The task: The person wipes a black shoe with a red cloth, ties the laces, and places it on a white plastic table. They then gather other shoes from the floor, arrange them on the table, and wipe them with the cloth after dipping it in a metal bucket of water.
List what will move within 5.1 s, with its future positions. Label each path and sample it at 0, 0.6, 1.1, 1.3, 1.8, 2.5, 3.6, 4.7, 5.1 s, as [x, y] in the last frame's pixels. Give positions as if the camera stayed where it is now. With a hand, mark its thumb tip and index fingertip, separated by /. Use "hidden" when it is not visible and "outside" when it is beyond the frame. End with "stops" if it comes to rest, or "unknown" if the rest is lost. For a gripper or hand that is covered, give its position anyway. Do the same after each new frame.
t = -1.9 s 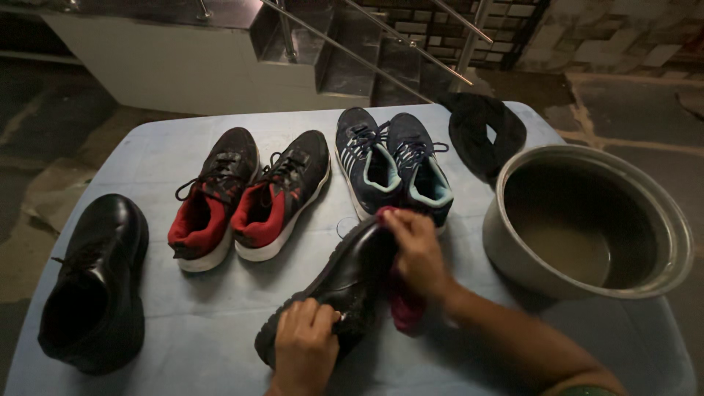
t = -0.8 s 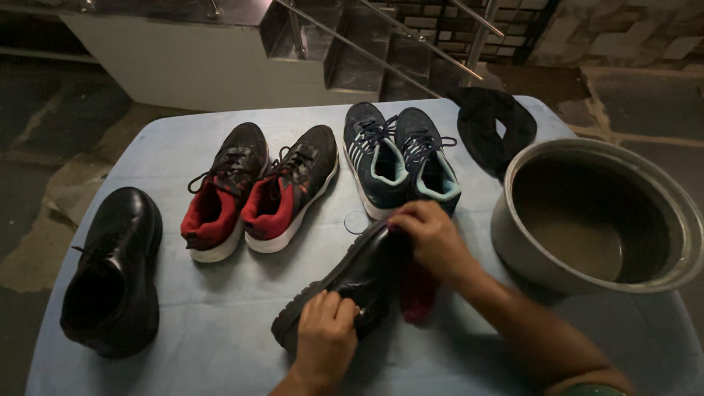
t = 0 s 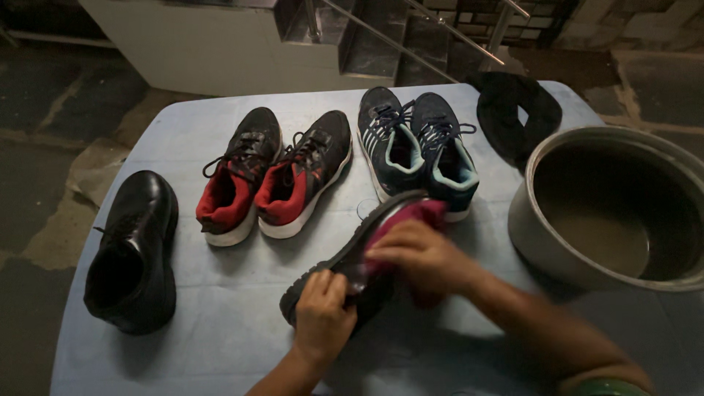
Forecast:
black leather shoe: [352, 264] [357, 262] [356, 267] [356, 266] [357, 267] [361, 267] [381, 271] [370, 269] [380, 275]
red cloth: [416, 225] [406, 239] [415, 244] [410, 240] [415, 243] [422, 259] [447, 280] [443, 290] [451, 296]
left hand: [346, 297]/[344, 289] [340, 289]/[327, 277] [335, 288]/[324, 277] [335, 285]/[324, 277] [328, 285]/[319, 277] [333, 292]/[326, 285] [345, 278]/[342, 272] [324, 283]/[321, 276] [337, 292]/[349, 263]
right hand: [399, 267]/[375, 257] [388, 291]/[372, 288] [391, 278]/[376, 269] [386, 284]/[365, 275] [392, 285]/[365, 274] [399, 256]/[376, 254] [413, 258]/[390, 246] [418, 278]/[395, 270] [415, 275]/[393, 258]

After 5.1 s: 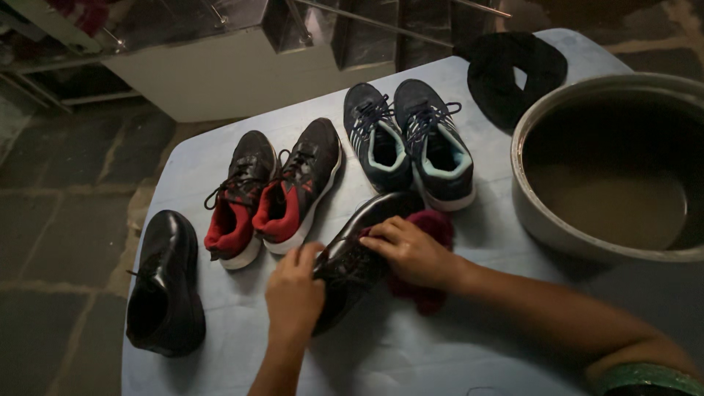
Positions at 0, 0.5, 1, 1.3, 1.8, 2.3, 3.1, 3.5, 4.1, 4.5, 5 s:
black leather shoe: [354, 257] [352, 256] [347, 256] [347, 257] [344, 257] [341, 259] [350, 248] [354, 238] [360, 234] [359, 232] [344, 232]
red cloth: [425, 270] [416, 280] [409, 282] [406, 284] [403, 283] [399, 284] [419, 258] [394, 294] [434, 287] [415, 268] [415, 268]
left hand: [314, 278]/[321, 250] [316, 270]/[331, 252] [321, 264]/[329, 253] [320, 266]/[325, 255] [322, 262]/[323, 256] [313, 272]/[322, 261] [326, 264]/[332, 257] [308, 239]/[317, 242] [341, 246]/[343, 240] [329, 236]/[333, 229] [336, 256]/[330, 243]
right hand: [388, 253]/[363, 240] [395, 240]/[372, 237] [386, 245]/[366, 244] [381, 242]/[361, 236] [385, 234]/[363, 232] [389, 238]/[371, 242] [370, 274]/[372, 260] [411, 228]/[414, 237] [379, 242]/[383, 216] [367, 308]/[366, 296] [367, 257]/[344, 231]

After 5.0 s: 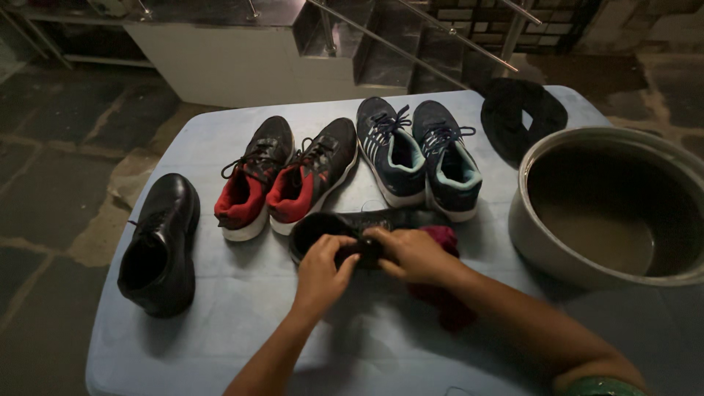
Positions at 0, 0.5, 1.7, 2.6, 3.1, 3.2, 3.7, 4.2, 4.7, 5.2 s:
black leather shoe: [368, 235] [362, 266] [345, 265] [336, 274] [347, 283] [348, 281] [342, 303] [341, 320] [341, 318] [334, 305]
red cloth: [444, 280] [453, 293] [435, 270] [424, 280] [432, 301] [440, 300] [438, 318] [437, 332] [446, 333] [439, 330]
left hand: [357, 256]/[352, 243] [331, 272]/[334, 258] [338, 272]/[334, 267] [326, 275]/[338, 269] [296, 247]/[321, 252] [285, 245]/[326, 251] [269, 269]/[319, 270] [279, 285]/[317, 288] [292, 289]/[317, 287] [291, 283]/[309, 276]
right hand: [383, 264]/[366, 234] [413, 237]/[404, 218] [375, 285]/[352, 269] [369, 283]/[353, 273] [375, 255]/[359, 245] [371, 257]/[356, 241] [360, 279]/[348, 265] [370, 301]/[354, 286] [370, 291]/[354, 273] [375, 268]/[367, 257]

